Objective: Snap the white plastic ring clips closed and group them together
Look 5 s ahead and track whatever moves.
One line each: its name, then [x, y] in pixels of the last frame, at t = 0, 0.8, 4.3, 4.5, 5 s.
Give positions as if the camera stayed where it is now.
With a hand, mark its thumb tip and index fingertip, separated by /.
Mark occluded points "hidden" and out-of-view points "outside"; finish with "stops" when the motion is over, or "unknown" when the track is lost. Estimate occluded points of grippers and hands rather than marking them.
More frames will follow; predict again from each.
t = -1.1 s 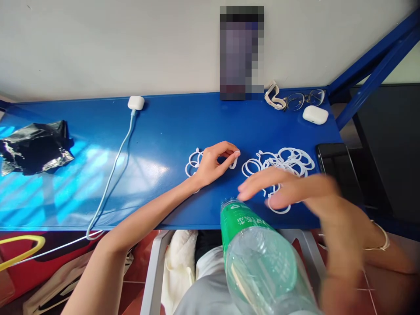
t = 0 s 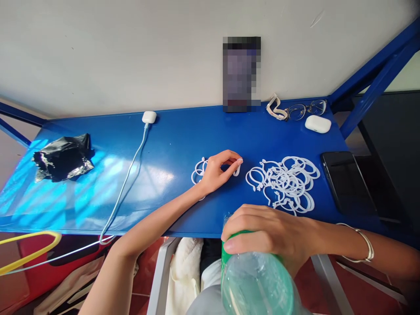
left hand: [243, 162]/[243, 162] [243, 158]/[246, 153] unknown
right hand: outside/[219, 253] [243, 155]/[243, 155] [237, 160]/[238, 161] stops

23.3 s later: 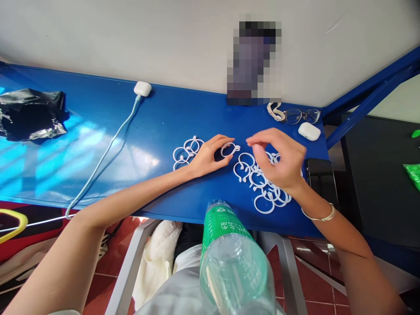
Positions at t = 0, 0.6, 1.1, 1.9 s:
right hand: [251, 147]/[243, 147] [237, 279]/[203, 224] [246, 181]/[231, 169] [239, 150]/[233, 148]

